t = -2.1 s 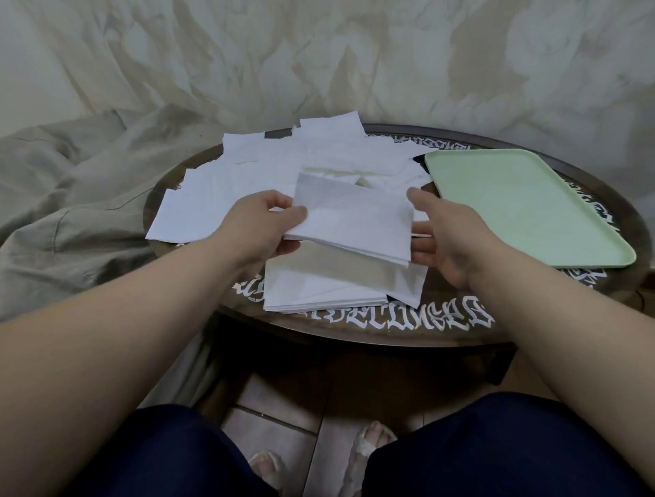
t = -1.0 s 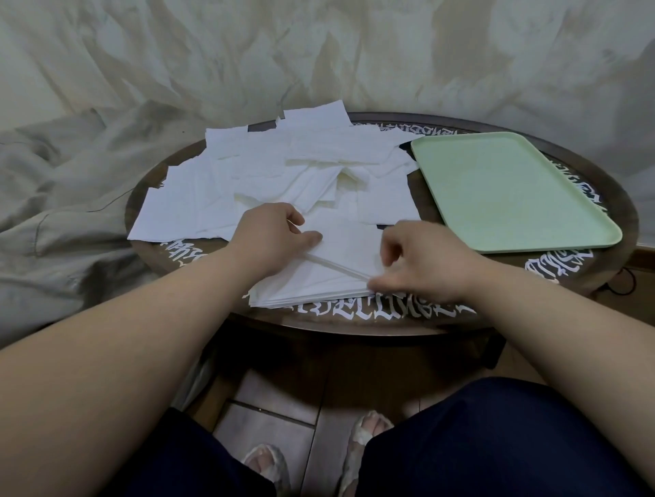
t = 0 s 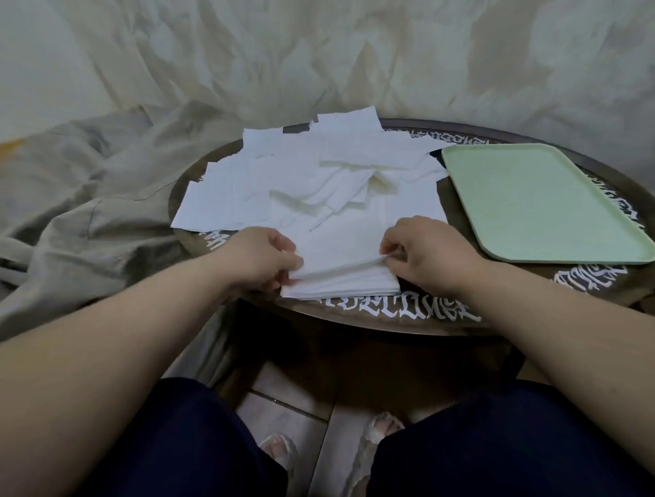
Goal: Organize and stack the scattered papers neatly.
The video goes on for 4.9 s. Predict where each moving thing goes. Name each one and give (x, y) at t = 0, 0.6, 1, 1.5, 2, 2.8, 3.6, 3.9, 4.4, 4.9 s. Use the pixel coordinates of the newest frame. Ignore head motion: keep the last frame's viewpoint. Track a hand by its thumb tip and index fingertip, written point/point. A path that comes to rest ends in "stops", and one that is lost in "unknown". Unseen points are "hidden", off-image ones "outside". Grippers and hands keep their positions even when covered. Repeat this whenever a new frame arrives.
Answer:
stack of white paper napkins: (340, 249) (337, 247) (338, 251) (339, 253) (343, 250) (338, 226) (333, 238) (316, 220) (315, 221) (286, 201)
left hand: (300, 262)/(294, 255) (294, 255)/(293, 246) (300, 254)/(290, 245) (301, 258)/(289, 247) (330, 281)/(317, 255) (293, 230)/(301, 231) (293, 230)/(292, 237) (278, 221)/(269, 228) (276, 220)/(273, 230) (248, 204)/(246, 215)
right hand: (387, 254)/(379, 250) (390, 253)/(388, 255) (396, 260)/(393, 262) (396, 263)/(383, 254) (387, 251)/(383, 250) (382, 232)/(380, 230) (381, 236)/(379, 237) (381, 270)/(385, 256) (378, 275)/(375, 268) (382, 240)/(374, 242)

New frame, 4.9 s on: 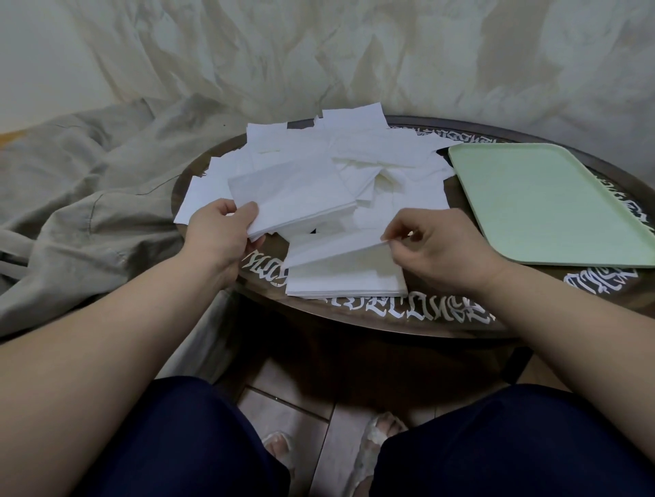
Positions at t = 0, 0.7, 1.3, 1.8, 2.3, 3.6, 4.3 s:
stack of white paper napkins: (292, 198) (338, 221) (344, 253) (344, 255) (348, 260) (346, 259) (341, 256)
left hand: (253, 200)/(251, 212) (298, 220)/(289, 227) (308, 244)/(295, 245) (309, 247)/(292, 239) (321, 286)/(320, 270) (315, 295)/(299, 276) (313, 294)/(284, 276)
right hand: (391, 240)/(382, 241) (397, 216)/(397, 225) (389, 261)/(392, 239) (391, 262)/(393, 244) (371, 283)/(370, 273) (380, 294)/(387, 273) (372, 287)/(386, 276)

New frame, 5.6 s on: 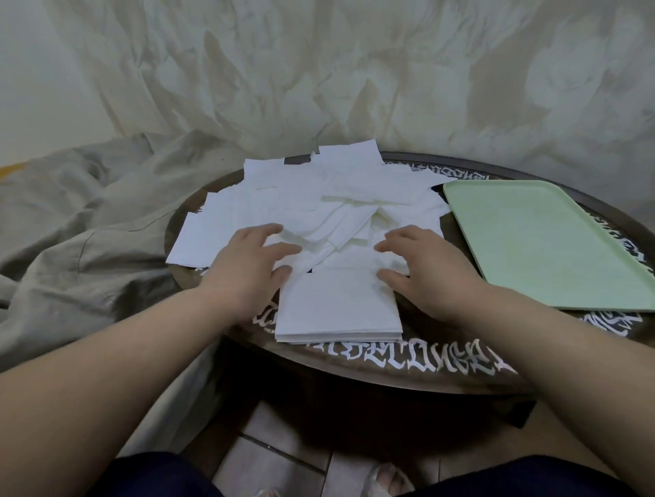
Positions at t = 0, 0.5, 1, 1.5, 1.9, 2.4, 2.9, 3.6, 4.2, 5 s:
bunch of loose white napkins: (353, 206) (353, 206) (361, 185) (322, 187) (303, 208) (304, 234) (293, 272) (214, 227) (297, 278) (241, 237)
white paper napkin: hidden hidden hidden hidden hidden (306, 226) (316, 233) (335, 296) (371, 305) (371, 305)
white paper napkin: hidden hidden hidden hidden hidden hidden hidden hidden (310, 249) (342, 257)
left hand: (289, 263)/(300, 241) (326, 220)/(320, 192) (312, 183)/(312, 202) (314, 190)/(321, 176) (295, 224)/(299, 204) (282, 201)/(304, 222) (266, 228)/(282, 235) (202, 212)/(208, 209) (295, 258)/(303, 260) (237, 245)/(240, 230)
right hand: (376, 269)/(372, 244) (369, 211)/(359, 178) (397, 189)/(389, 183) (365, 208)/(340, 195) (357, 188)/(342, 157) (323, 234)/(329, 227) (364, 230)/(359, 226) (373, 284)/(366, 286) (341, 249)/(344, 242) (382, 292)/(384, 292)

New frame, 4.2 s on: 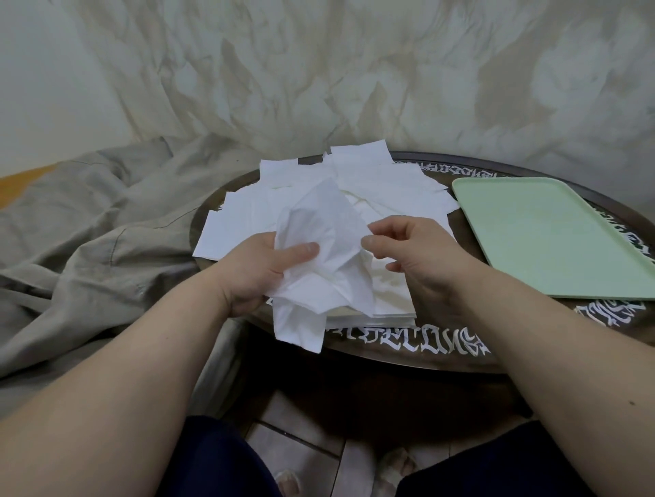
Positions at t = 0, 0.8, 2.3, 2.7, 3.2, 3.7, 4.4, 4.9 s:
bunch of loose white napkins: (317, 268) (264, 231) (266, 232) (325, 254) (283, 242) hidden hidden hidden
white paper napkin: (330, 241) (358, 249) hidden hidden hidden hidden hidden hidden
white paper napkin: hidden hidden (364, 292) (368, 312) stops
white paper napkin: hidden hidden hidden (332, 249) (362, 267) (370, 284) (370, 284) hidden
white paper napkin: hidden hidden hidden hidden hidden (328, 243) (363, 231) (366, 266)
left hand: (317, 249)/(323, 252) (261, 239)/(264, 224) (240, 219)/(237, 208) (308, 233)/(307, 233) (263, 211)/(276, 216) (305, 218)/(311, 207) (318, 228)/(328, 226) (327, 261)/(324, 246)
right hand: (359, 241)/(361, 234) (396, 281)/(398, 281) (397, 269)/(395, 268) (378, 227)/(378, 224) (402, 263)/(410, 262) (360, 252)/(361, 248) (414, 221)/(408, 230) (409, 262)/(400, 242)

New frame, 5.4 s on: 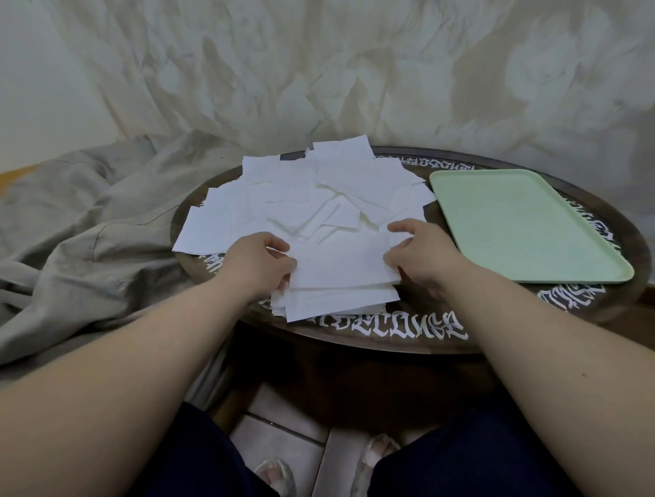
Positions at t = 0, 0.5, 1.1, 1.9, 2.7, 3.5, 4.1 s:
white paper napkin: (343, 261) (345, 262) (341, 266) (343, 268) (334, 284) (329, 245) (330, 259)
left hand: (289, 258)/(289, 251) (303, 254)/(285, 247) (297, 273)/(285, 253) (301, 266)/(287, 255) (297, 293)/(280, 292) (278, 238)/(267, 236) (287, 256)/(275, 249)
right hand: (391, 255)/(388, 226) (380, 252)/(381, 225) (386, 258)/(387, 233) (387, 263)/(392, 262) (386, 290)/(397, 287) (377, 259)/(382, 252) (371, 274)/(378, 270)

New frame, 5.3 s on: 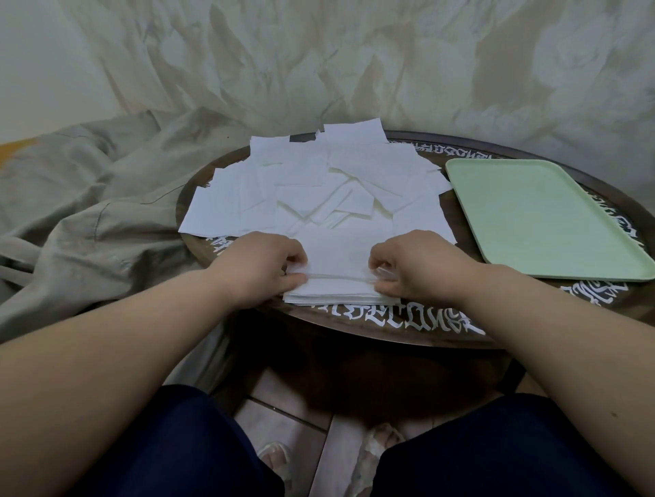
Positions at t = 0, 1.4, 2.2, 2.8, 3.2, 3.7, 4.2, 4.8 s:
stack of white paper napkins: (341, 293) (341, 293) (338, 283) (341, 278) (342, 276) (337, 268) stops
left hand: (308, 272)/(305, 257) (290, 286)/(292, 284) (303, 300)/(280, 284) (310, 306)/(311, 259) (319, 286)/(311, 265) (317, 285)/(321, 242) (319, 252)/(323, 230) (346, 202)/(331, 157)
right hand: (369, 277)/(364, 261) (379, 276)/(376, 277) (373, 299)/(390, 289) (374, 304)/(371, 262) (367, 301)/(369, 267) (361, 292)/(353, 244) (351, 266)/(357, 226) (351, 211)/(362, 163)

